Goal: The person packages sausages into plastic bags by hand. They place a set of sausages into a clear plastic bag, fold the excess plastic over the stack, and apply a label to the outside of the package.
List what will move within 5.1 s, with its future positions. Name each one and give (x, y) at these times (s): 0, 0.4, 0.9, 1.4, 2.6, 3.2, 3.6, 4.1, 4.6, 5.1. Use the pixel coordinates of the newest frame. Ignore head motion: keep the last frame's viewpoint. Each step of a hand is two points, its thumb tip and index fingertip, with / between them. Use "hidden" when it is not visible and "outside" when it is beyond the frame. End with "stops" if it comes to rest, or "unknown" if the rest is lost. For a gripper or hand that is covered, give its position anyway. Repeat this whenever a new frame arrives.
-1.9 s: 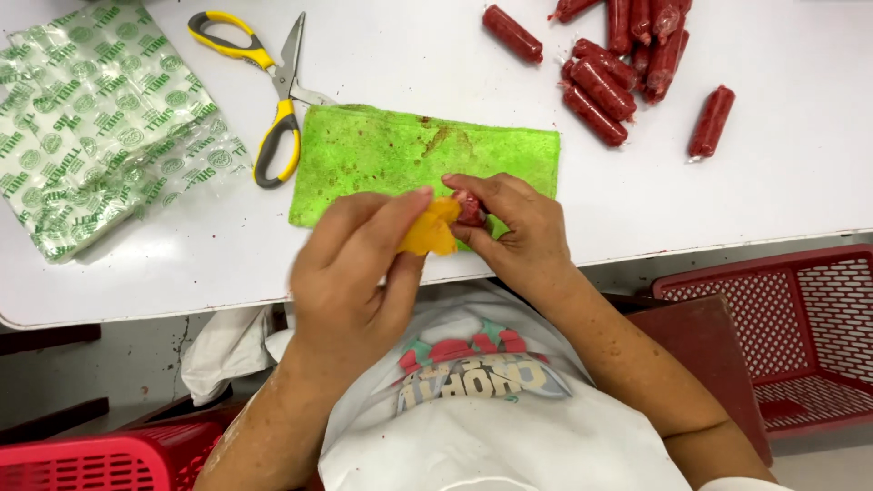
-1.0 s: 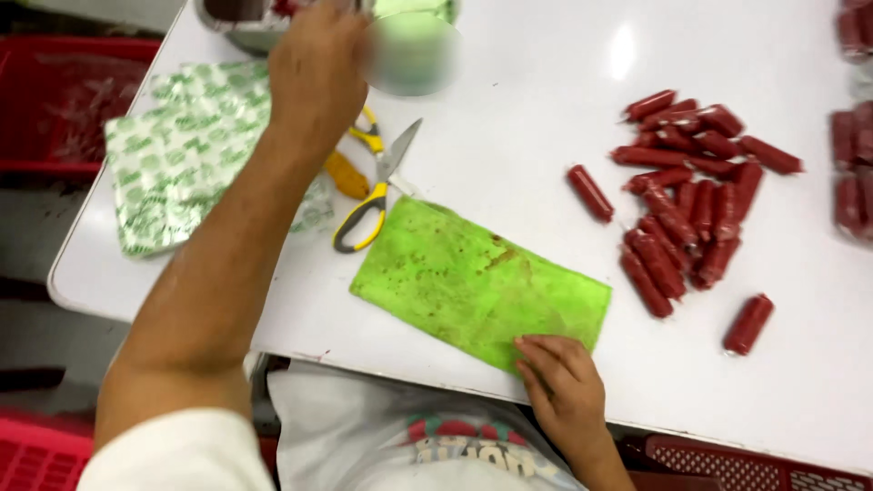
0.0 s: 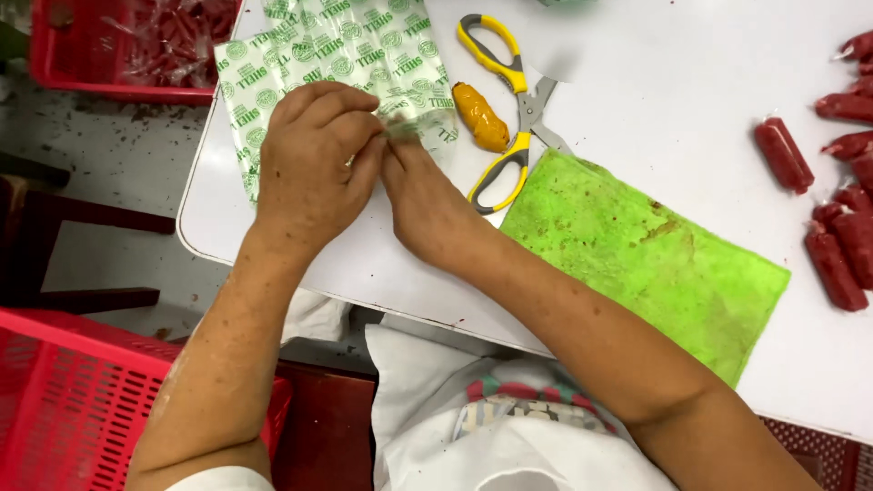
clear plastic bag: hidden (373, 199) (701, 290) (788, 335) (753, 319) (809, 352) (764, 305) stops
red sausage: hidden hidden hidden hidden (617, 119) (583, 129) stops
red sausage: outside outside outside outside outside outside outside (692, 169) (676, 159) (676, 159)
green-printed pack of plastic bags: (389, 75) (385, 105) stops
left hand: (377, 135)/(381, 135) (402, 222)/(398, 129) (645, 325)/(620, 336) (839, 256)/(861, 239) (725, 147)/(705, 135) (837, 285)/(840, 284) outside (751, 211)/(783, 188) outside outside
right hand: (389, 171)/(364, 126) (395, 217)/(393, 216) (826, 354)/outside (685, 359)/(705, 311) (698, 360)/(692, 358) (715, 368)/(707, 364) (688, 369)/(699, 377) (715, 369)/(701, 357) (724, 365)/(710, 354) (728, 363)/(716, 352)

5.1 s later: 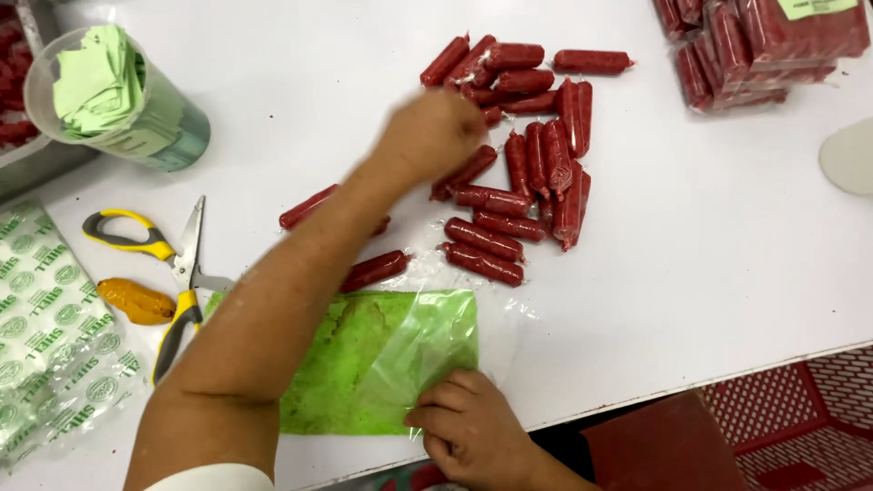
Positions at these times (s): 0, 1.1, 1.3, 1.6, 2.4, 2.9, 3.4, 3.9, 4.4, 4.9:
clear plastic bag: (443, 341) (443, 341) (443, 341) (443, 341) (443, 341) (407, 384) (378, 405) (410, 389) (396, 386) (385, 375)
red sausage: (374, 270) (374, 270) (378, 279) (354, 233) (394, 464) (390, 439) (386, 412) (455, 377) (421, 417) (405, 406)
red sausage: (311, 207) (336, 178) (381, 197) (373, 176) (382, 392) (349, 382) (382, 349) (422, 320) (410, 338) (401, 323)
red sausage: (378, 225) (378, 225) (392, 223) (391, 267) (385, 424) (403, 394) (421, 364) (436, 339) (420, 348) (399, 359)
left hand: (473, 118)/(468, 135) (316, 229)/(337, 196) (376, 287)/(393, 247) (343, 255)/(369, 209) (378, 479)/(369, 414) (361, 444)/(340, 388) (348, 467)/(311, 411) (392, 385)/(366, 335) (391, 419)/(381, 370) (372, 375)/(377, 349)
right hand: (428, 423)/(407, 423) (440, 423)/(407, 414) (451, 431)/(402, 405) (441, 429)/(400, 389) (411, 456)/(382, 380) (371, 477)/(306, 438) outside/(252, 470) outside (438, 367)/(433, 344) (422, 369)/(409, 350)

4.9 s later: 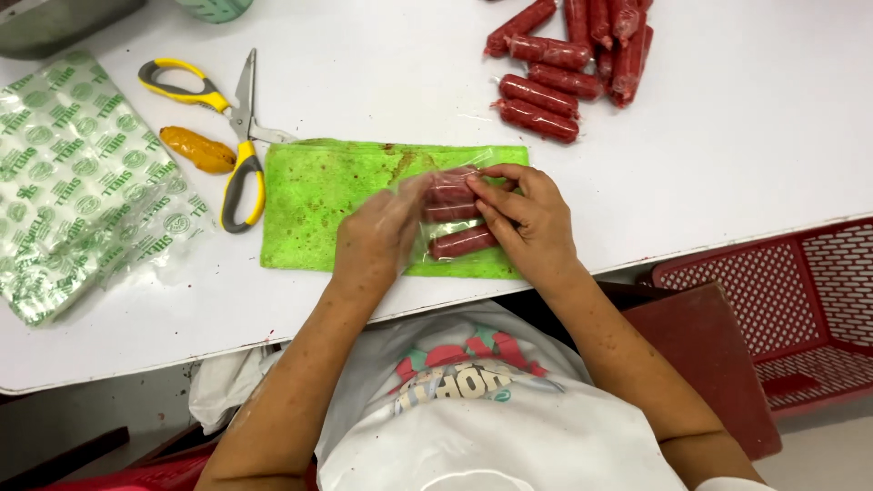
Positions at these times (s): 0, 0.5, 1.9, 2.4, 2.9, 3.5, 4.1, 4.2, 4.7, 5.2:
clear plastic bag: (443, 214) (437, 197) (387, 212) (408, 215) (426, 203) (439, 206) (432, 217) (427, 218) (419, 215) (439, 212)
red sausage: (548, 52) (548, 52) (378, 261) (339, 258) (414, 215) (460, 180) (436, 186) (433, 187) (419, 190) hidden
red sausage: (462, 243) (465, 227) (446, 237) (446, 237) (471, 224) (493, 206) hidden hidden hidden hidden
red sausage: (452, 181) (438, 165) (406, 170) (406, 170) (422, 158) (422, 161) hidden hidden hidden hidden
red sausage: (452, 211) (454, 210) (436, 219) (436, 219) (457, 208) (478, 191) hidden hidden hidden hidden
left hand: (430, 217)/(436, 189) (429, 218)/(429, 190) (343, 267)/(366, 231) (358, 263)/(349, 243) (390, 255)/(382, 237) (405, 240)/(382, 230) (425, 288)/(409, 293) (417, 288)/(402, 293) (395, 277)/(387, 269) (452, 233)/(441, 209)
right hand: (482, 204)/(471, 184) (485, 201)/(471, 183) (427, 255)/(419, 176) (495, 198)/(466, 147) (509, 158)/(473, 113) (520, 203)/(531, 109) (411, 227)/(405, 206) (407, 226)/(400, 206) (454, 241)/(428, 216) (442, 298)/(442, 282)

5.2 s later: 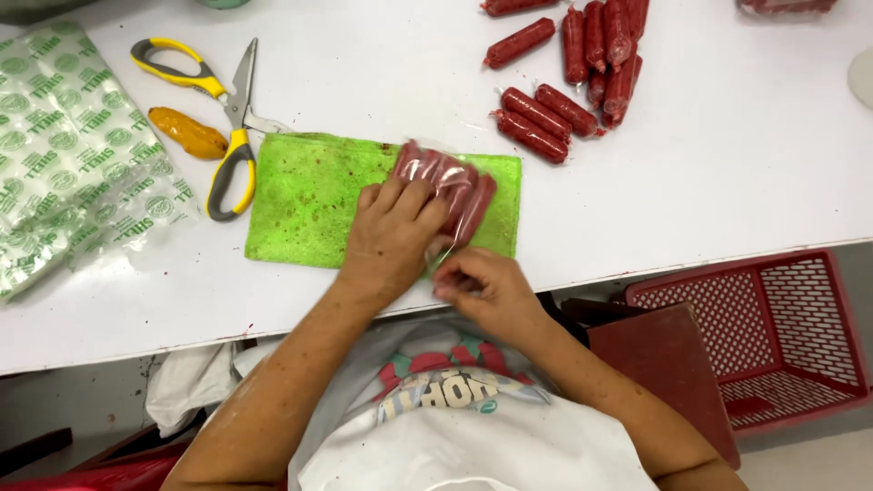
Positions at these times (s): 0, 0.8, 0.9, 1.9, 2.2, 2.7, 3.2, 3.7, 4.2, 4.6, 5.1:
clear plastic bag: (439, 205) (389, 216) (382, 215) (391, 207) (390, 210) (385, 211) (386, 216) (416, 212) (408, 213) stops
pale green paper label: hidden hidden hidden hidden hidden hidden (205, 20) (384, 205) (341, 216) (337, 229) (343, 202)
left hand: (447, 229)/(438, 205) (333, 237)/(279, 173) (290, 198)/(251, 143) outside unknown
right hand: (433, 292)/(434, 277) (421, 231)/(422, 167) (418, 245)/(420, 172) (458, 192)/(451, 169) (438, 206)/(437, 165) (430, 209)/(426, 166) (424, 252)/(434, 159) (432, 269)/(448, 155) (435, 270)/(445, 158) stops

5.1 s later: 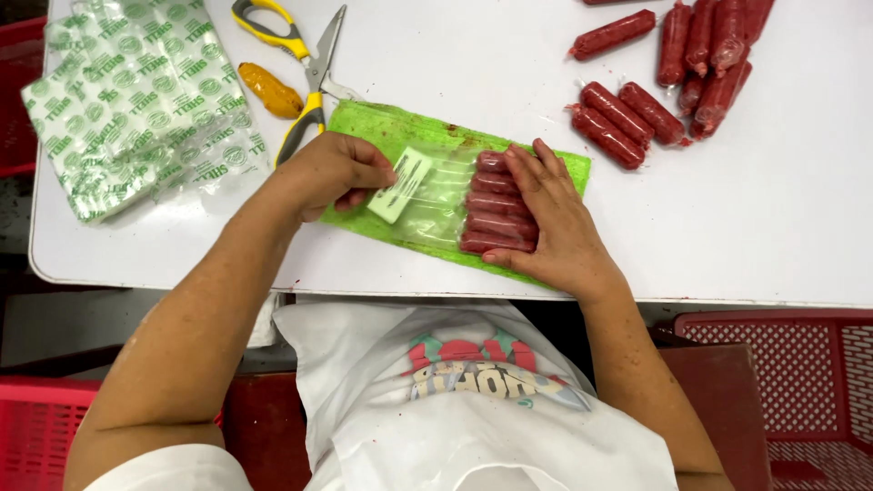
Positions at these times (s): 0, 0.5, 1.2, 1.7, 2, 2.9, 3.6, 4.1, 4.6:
clear plastic bag: (464, 200) (478, 201) (480, 203) (476, 216) (458, 209) (520, 218) (803, 61) outside hidden
pale green paper label: (401, 184) (465, 195) (497, 197) (493, 212) hidden hidden (793, 56) outside hidden
green-printed pack of plastic bags: (164, 89) (164, 89) (164, 89) (164, 89) (164, 89) (164, 89) (164, 89) (164, 89) (118, 82)
left hand: (391, 184)/(391, 183) (457, 195)/(455, 193) (434, 190)/(451, 188) (424, 240)/(420, 229) (432, 279)/(385, 122) (486, 233)/(507, 209) (427, 245)/(398, 183) (414, 267)/(402, 233) (415, 240)/(417, 213)
right hand: (480, 264)/(506, 156) (479, 263)/(508, 154) (492, 243)/(492, 168) (436, 169)/(435, 155) (531, 190)/(515, 190) (539, 194)/(616, 106) (843, 57)/outside outside outside

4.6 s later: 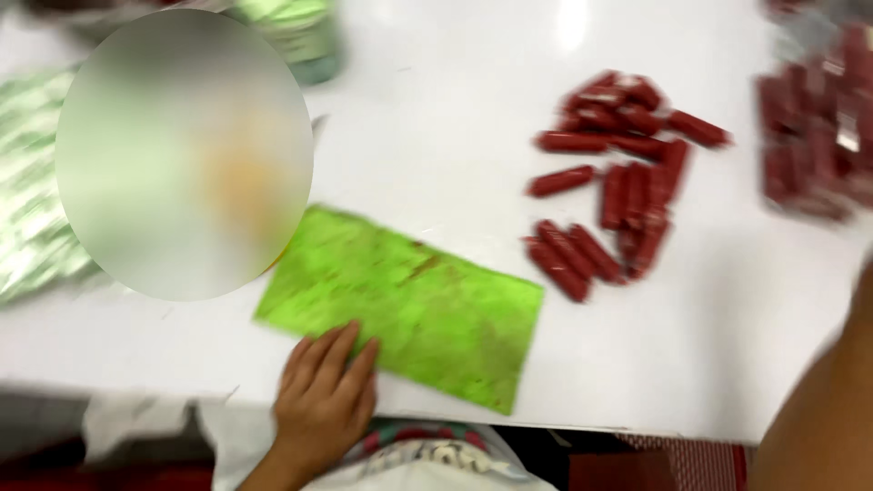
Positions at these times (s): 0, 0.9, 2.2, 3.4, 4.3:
green-printed pack of plastic bags: (80, 200) outside (146, 174) (93, 180) (25, 187)
left hand: (370, 370)/(373, 341) (42, 259)/(40, 264) (124, 101)/(108, 90) (0, 71)/(8, 90) outside
right hand: (841, 172)/(859, 176) (73, 281)/(38, 246) (187, 263)/(175, 263) (196, 286)/(171, 282) (215, 253)/(200, 251)

